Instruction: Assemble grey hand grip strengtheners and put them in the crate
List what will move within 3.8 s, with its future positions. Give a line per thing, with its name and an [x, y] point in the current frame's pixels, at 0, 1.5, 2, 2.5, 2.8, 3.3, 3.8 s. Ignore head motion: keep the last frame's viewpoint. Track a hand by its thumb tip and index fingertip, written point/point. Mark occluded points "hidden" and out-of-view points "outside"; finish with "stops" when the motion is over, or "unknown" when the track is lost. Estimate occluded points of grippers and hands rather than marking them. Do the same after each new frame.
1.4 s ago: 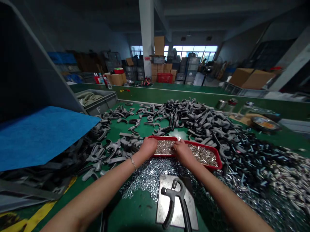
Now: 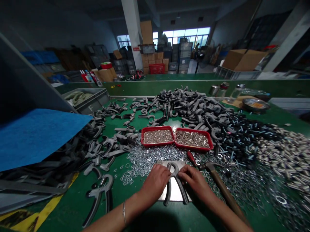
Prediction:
wooden-handled claw hammer: [222, 188] [220, 178] [191, 178] [193, 185] [202, 184] [207, 185] [207, 185]
left hand: [170, 177]/[171, 176] [151, 135]/[152, 135] [154, 136]/[153, 137] [158, 143]/[159, 144] [168, 162]/[170, 163] [171, 159]/[171, 163] [170, 160]/[171, 164]
right hand: [179, 171]/[181, 176] [223, 188]/[231, 191] [200, 199]/[190, 183] [197, 194]/[193, 188] [201, 190]/[200, 187] stops

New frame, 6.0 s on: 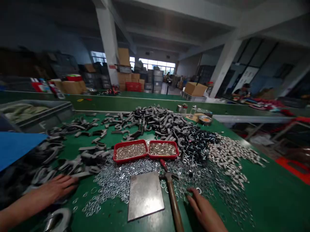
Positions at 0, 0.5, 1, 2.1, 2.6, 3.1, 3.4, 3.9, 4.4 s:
grey and black T-shaped grip handle: hidden hidden [122, 208] hidden hidden [138, 190] [142, 194] [144, 215] [147, 199]
steel coil spring: hidden hidden [157, 192] hidden hidden [159, 190] [154, 193] [145, 198] [146, 186]

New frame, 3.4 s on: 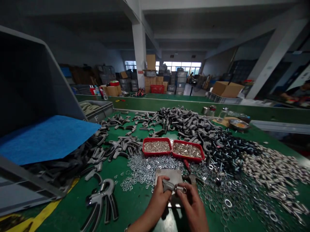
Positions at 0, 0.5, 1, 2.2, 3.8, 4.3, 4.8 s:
grey and black T-shaped grip handle: [168, 186] [169, 206] [172, 192] [170, 189] hidden hidden [174, 196]
steel coil spring: [180, 189] [170, 191] [171, 180] [169, 180] hidden hidden [171, 183]
black adjustment knob screw: hidden hidden hidden hidden [185, 193] [182, 198] [178, 204]
left hand: [172, 192]/[169, 183] [172, 195]/[172, 201] [179, 183]/[177, 189] [175, 180]/[175, 184] unknown
right hand: [180, 191]/[179, 186] [198, 209]/[195, 209] unknown

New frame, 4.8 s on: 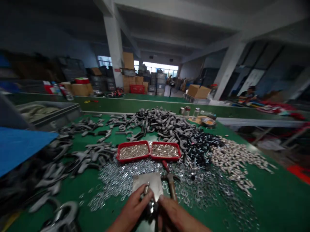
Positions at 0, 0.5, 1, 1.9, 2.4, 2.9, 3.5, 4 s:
wooden-handled claw hammer: [173, 193] [173, 193] [173, 193] [173, 193] [174, 199] [174, 199] [175, 199] [171, 196]
grey and black T-shaped grip handle: [149, 203] [145, 202] [145, 208] [146, 210] [142, 190] stops
steel coil spring: [146, 189] [144, 191] [144, 200] [145, 202] [151, 183] stops
black adjustment knob screw: [154, 209] [153, 207] [152, 213] [151, 213] [147, 198] stops
left hand: [151, 191]/[151, 198] [149, 193]/[148, 199] [150, 200]/[150, 205] [148, 200]/[151, 203] [160, 160]/[160, 158] [162, 151]/[161, 149] [144, 182]/[142, 185] [143, 181]/[142, 185]
right hand: [154, 211]/[155, 208] [150, 207]/[152, 218] [155, 207]/outside [153, 209]/[150, 227] [171, 212]/[170, 220] unknown

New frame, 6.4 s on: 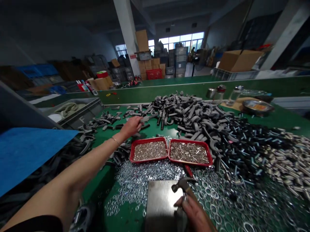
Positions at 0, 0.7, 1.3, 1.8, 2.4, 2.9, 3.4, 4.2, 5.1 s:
wooden-handled claw hammer: hidden [209, 228] [209, 228] [209, 228] [209, 228] [209, 228] [208, 224] [207, 217] outside
grey and black T-shaped grip handle: hidden outside outside [167, 211] [167, 211] [168, 209] [170, 207] stops
steel coil spring: hidden [180, 225] outside [171, 196] [171, 196] [171, 196] [172, 194] [171, 193] hidden
grey and black hooked grip handle: [143, 121] outside outside [162, 196] [158, 200] [165, 190] [164, 185] [166, 186] [163, 192]
left hand: [143, 125]/[144, 123] outside outside [167, 198]/[160, 189] [176, 150]/[177, 151] [162, 194]/[161, 197] [159, 200]/[158, 205] [161, 200]/[160, 205] [164, 217]/[155, 188]

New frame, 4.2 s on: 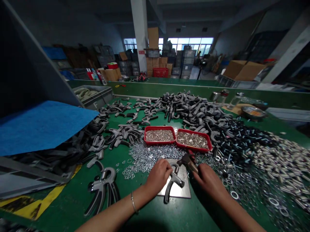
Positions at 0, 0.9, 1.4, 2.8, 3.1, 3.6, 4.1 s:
wooden-handled claw hammer: [206, 182] [200, 186] [202, 189] hidden [208, 195] stops
red-handled pick tool: [191, 153] [191, 153] [191, 153] [189, 160] [186, 161] [173, 155] [188, 162]
grey and black T-shaped grip handle: [174, 180] [174, 180] [176, 180] [168, 179] stops
steel coil spring: [176, 169] hidden hidden [170, 170] stops
grey and black hooked grip handle: [172, 164] [169, 168] [170, 168] [179, 183] stops
left hand: [171, 169]/[170, 172] [171, 182]/[167, 160] [172, 182]/[167, 159] [170, 184]/[169, 172] stops
right hand: [195, 173]/[197, 175] [189, 184]/[191, 188] [185, 180]/[186, 183] [184, 161]/[185, 165] [181, 162]/[183, 164] [173, 154]/[172, 159] [180, 165]/[182, 166]

